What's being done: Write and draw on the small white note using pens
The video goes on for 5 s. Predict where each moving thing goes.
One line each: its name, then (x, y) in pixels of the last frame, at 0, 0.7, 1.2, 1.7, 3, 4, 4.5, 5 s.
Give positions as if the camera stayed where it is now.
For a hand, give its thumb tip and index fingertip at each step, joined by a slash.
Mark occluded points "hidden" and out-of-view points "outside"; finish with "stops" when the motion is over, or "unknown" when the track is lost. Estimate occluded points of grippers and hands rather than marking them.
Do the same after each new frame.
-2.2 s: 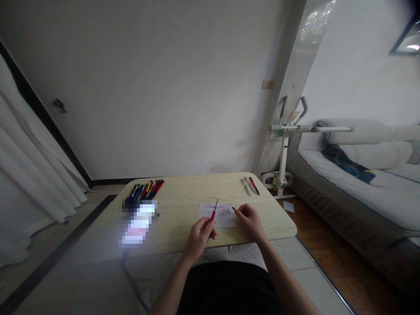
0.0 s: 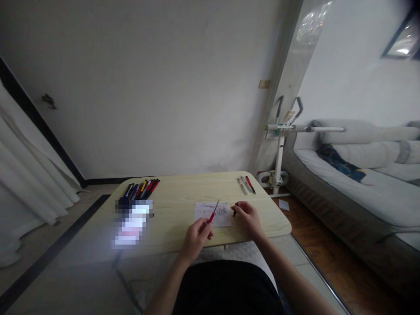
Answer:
left hand: (211, 225)/(214, 227) (216, 230)/(218, 229) stops

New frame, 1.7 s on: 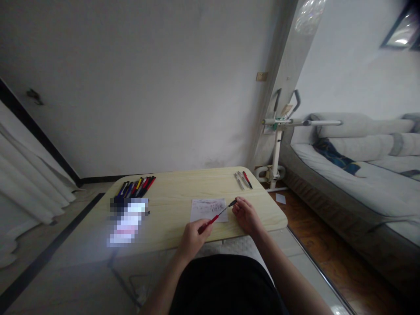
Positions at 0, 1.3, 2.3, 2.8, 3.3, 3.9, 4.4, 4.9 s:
black pen grip section: (232, 203) (232, 204) (230, 205) (226, 210) (224, 212) stops
right hand: (239, 200)/(238, 199) (238, 201)/(238, 200) (237, 203)/(236, 201) (231, 207)/(231, 205) (231, 209)/(229, 208) (230, 211)/(228, 211) (229, 210)/(231, 218) (230, 209)/(228, 214)

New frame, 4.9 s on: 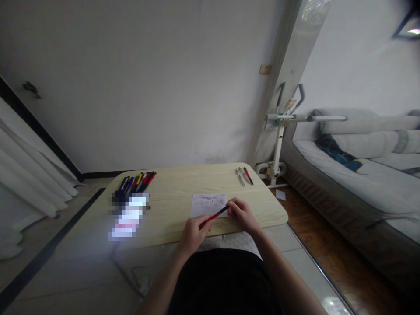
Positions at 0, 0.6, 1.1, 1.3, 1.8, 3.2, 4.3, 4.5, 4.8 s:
left hand: (213, 221)/(217, 221) (213, 222)/(217, 221) (213, 221)/(217, 220) (213, 222)/(217, 220) (210, 220)/(208, 215) stops
right hand: (230, 204)/(228, 209) (231, 205)/(229, 207) (230, 205)/(229, 208) (230, 206)/(228, 204) (234, 202)/(232, 202) (232, 203)/(230, 201) (232, 204)/(229, 203) (232, 203)/(232, 208) (232, 204)/(229, 203)

